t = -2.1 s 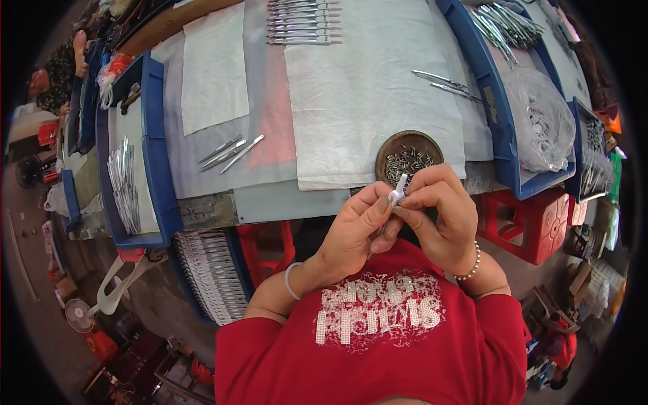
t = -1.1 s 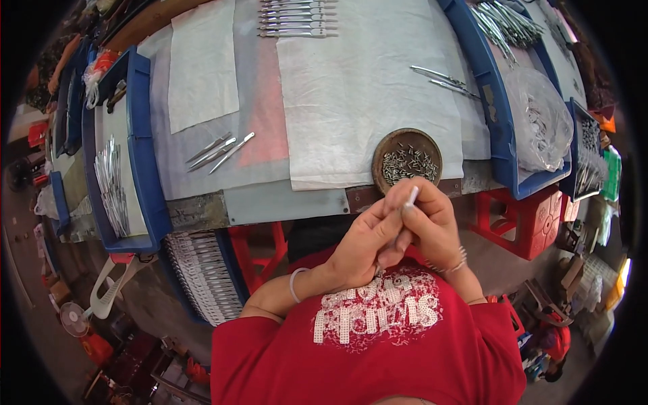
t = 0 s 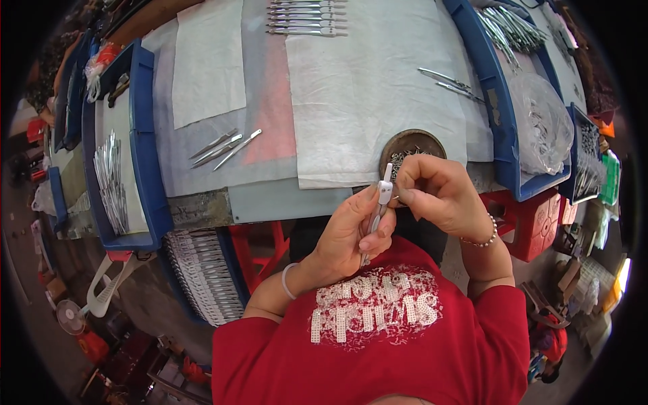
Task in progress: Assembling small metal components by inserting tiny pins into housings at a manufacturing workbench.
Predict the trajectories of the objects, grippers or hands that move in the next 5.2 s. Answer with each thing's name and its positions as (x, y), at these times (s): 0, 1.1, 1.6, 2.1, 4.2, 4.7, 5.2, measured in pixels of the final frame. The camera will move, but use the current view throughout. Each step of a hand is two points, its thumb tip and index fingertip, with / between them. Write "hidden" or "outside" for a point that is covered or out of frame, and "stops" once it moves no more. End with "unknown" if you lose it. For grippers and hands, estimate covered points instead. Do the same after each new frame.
metal drawing compass with white cap: (378, 215) (373, 214) (326, 86) (297, 37) (304, 39) stops
pointed metal compass leg: hidden hidden hidden (221, 161) (367, 202) (311, 203) (376, 216)
metal compass leg with clamp: hidden hidden hidden hidden hidden (437, 71) (399, 216)
left hand: (363, 184)/(392, 201) (371, 185)/(392, 193) (260, 149)/(279, 128) (229, 161)/(226, 149) (362, 211)/(364, 208) (305, 213)/(307, 205) (376, 213)/(383, 194)
right hand: (405, 196)/(408, 194) (404, 169)/(394, 154) (367, 88)/(361, 78) (325, 39)/(324, 33) (387, 168)/(378, 165) (454, 88)/(458, 87) (397, 218)/(395, 205)

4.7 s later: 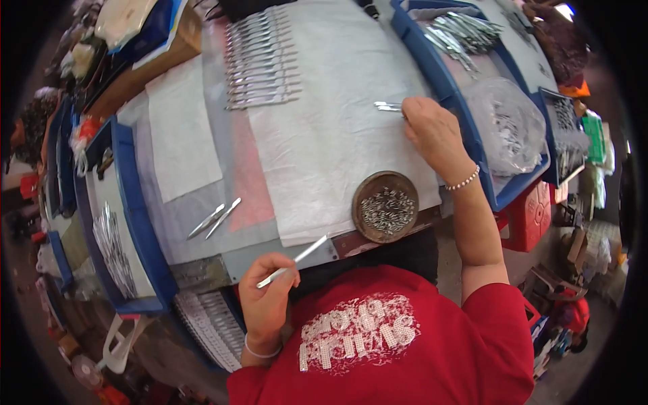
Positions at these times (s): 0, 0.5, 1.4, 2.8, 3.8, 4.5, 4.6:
pointed metal compass leg: (294, 261) (351, 265) (365, 284) (376, 277) hidden (363, 287) (362, 287)
metal compass leg with clamp: (393, 106) (369, 265) (370, 281) (380, 277) hidden (365, 286) (365, 286)
white plastic compass cap: hidden hidden hidden (412, 242) (389, 264) (375, 267) (374, 265)
left hand: (290, 271)/(290, 263) (351, 262)/(354, 245) (363, 262)/(371, 261) (378, 245)/(398, 261) (385, 275)/(377, 261) (361, 252)/(380, 269) (359, 250)/(379, 267)
right hand: (413, 119)/(416, 117) (367, 267)/(363, 256) (365, 251)/(372, 254) (420, 244)/(417, 233) (400, 269)/(390, 254) (374, 195)/(363, 210) (375, 193)/(364, 207)

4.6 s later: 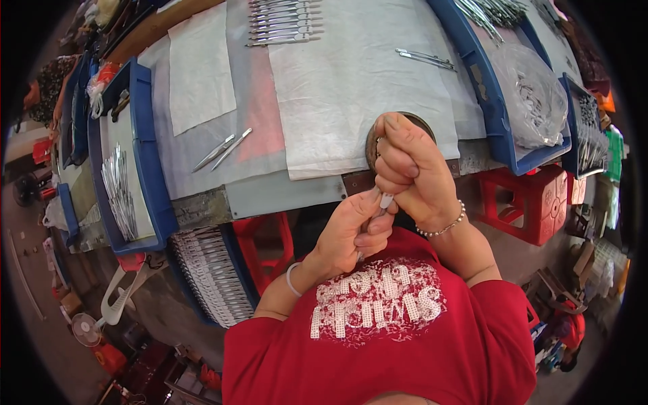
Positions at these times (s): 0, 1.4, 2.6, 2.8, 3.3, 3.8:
pointed metal compass leg: (371, 228) (366, 215) (368, 207) (371, 202) (379, 218) (382, 220)
metal compass leg with clamp: (374, 227) (369, 211) (370, 207) hidden hidden hidden
white plastic compass cap: (386, 200) (376, 179) (378, 175) (379, 175) (389, 188) (390, 186)
left hand: (371, 185)/(391, 208) (359, 176)/(382, 187) (368, 175)/(382, 188) (370, 178)/(381, 190) (377, 192)/(396, 188) (377, 190)/(399, 186)
right hand: (391, 119)/(379, 131) (419, 138)/(418, 131) (393, 177)/(390, 163) (396, 178)/(392, 154) (385, 199)/(379, 187) (392, 180)/(386, 177)

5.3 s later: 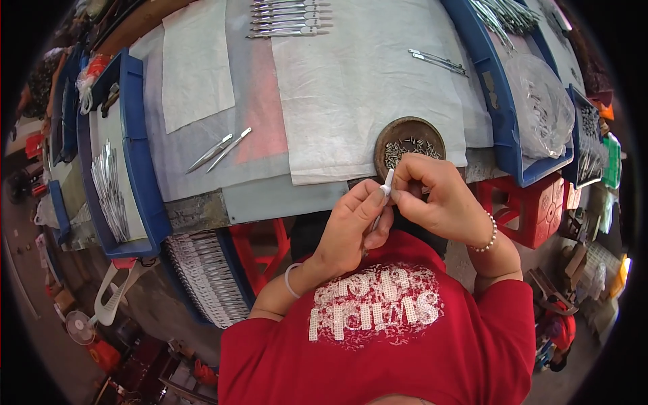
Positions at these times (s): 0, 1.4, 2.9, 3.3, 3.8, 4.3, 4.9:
pointed metal compass leg: (376, 222) (350, 244) (282, 42) stops
metal compass leg with clamp: (378, 222) (351, 247) (281, 40) stops
white plastic compass cap: (386, 187) hidden (313, 39) stops
pointed metal compass leg: (210, 154) hidden (218, 171) (375, 209) (380, 224) (381, 211) (356, 187)
left hand: (372, 186)/(389, 199) (380, 196)/(395, 201) (223, 167)/(211, 168) (363, 219)/(359, 210) (380, 224)/(379, 218) (379, 215)/(378, 209) (346, 195)/(342, 185)
right hand: (404, 195)/(405, 189) (391, 234)/(389, 224) (360, 221)/(349, 201) (390, 198)/(379, 192) (383, 193)/(380, 192) (377, 185)/(378, 186) (437, 64)/(433, 60)

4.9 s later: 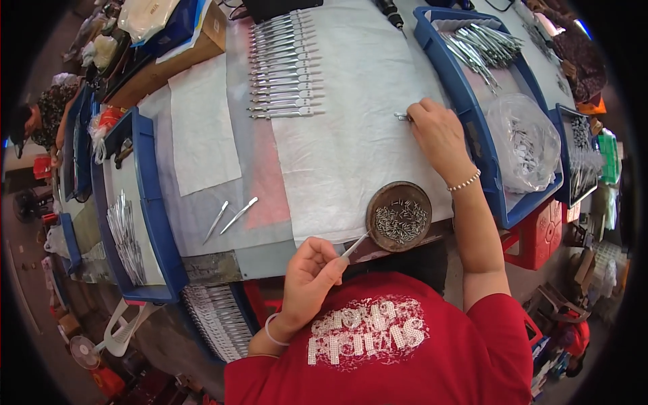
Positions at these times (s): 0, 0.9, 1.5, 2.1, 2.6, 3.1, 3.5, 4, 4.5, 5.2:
pointed metal compass leg: (349, 251) (365, 278) (366, 278) (367, 295) (377, 274) (387, 278) (410, 275) (401, 276) (400, 276) (416, 248)
metal compass leg with clamp: (404, 117) (375, 277) (376, 273) (370, 293) (381, 273) (391, 279) (412, 275) (404, 277) (403, 276) (419, 248)
left hand: (341, 259)/(338, 250) (355, 277)/(357, 263) (367, 288)/(370, 277) (372, 282)/(372, 277) (382, 252)/(378, 249) (379, 242)/(399, 262) (409, 254)/(421, 268) (400, 258)/(411, 271) (400, 270)/(408, 274) (405, 219)/(430, 228)
right hand: (422, 122)/(418, 118) (377, 274)/(376, 266) (371, 280)/(375, 271) (374, 268)/(382, 269) (377, 226)/(390, 234) (398, 241)/(406, 249) (506, 193)/(504, 187) (518, 160)/(518, 154) (531, 165)/(536, 154) (455, 267)/(455, 254)

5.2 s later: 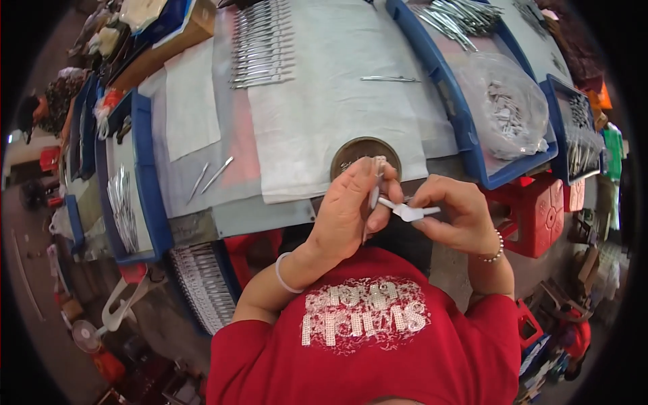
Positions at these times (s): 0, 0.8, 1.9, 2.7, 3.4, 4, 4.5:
pointed metal compass leg: (373, 194) (337, 194) (346, 244) (345, 248) (341, 241) (324, 228) (324, 223)
metal compass leg with clamp: (376, 194) (339, 192) (349, 243) (348, 248) (344, 241) (327, 228) (327, 223)
white plastic compass cap: (411, 213) hidden (365, 209) (353, 218) (348, 211) (331, 197) (330, 193)
left hand: (356, 161)/(388, 174) (323, 176)/(348, 180) (343, 209)/(366, 229) (342, 208)/(362, 228) (338, 203)/(357, 222) (315, 193)/(340, 207) (317, 190)/(337, 205)
right hand: (422, 220)/(418, 203) (364, 222)/(352, 199) (377, 180)/(358, 174) (358, 133)/(346, 153) (351, 130)/(336, 145) (377, 158)/(376, 156) (344, 200)/(348, 192)

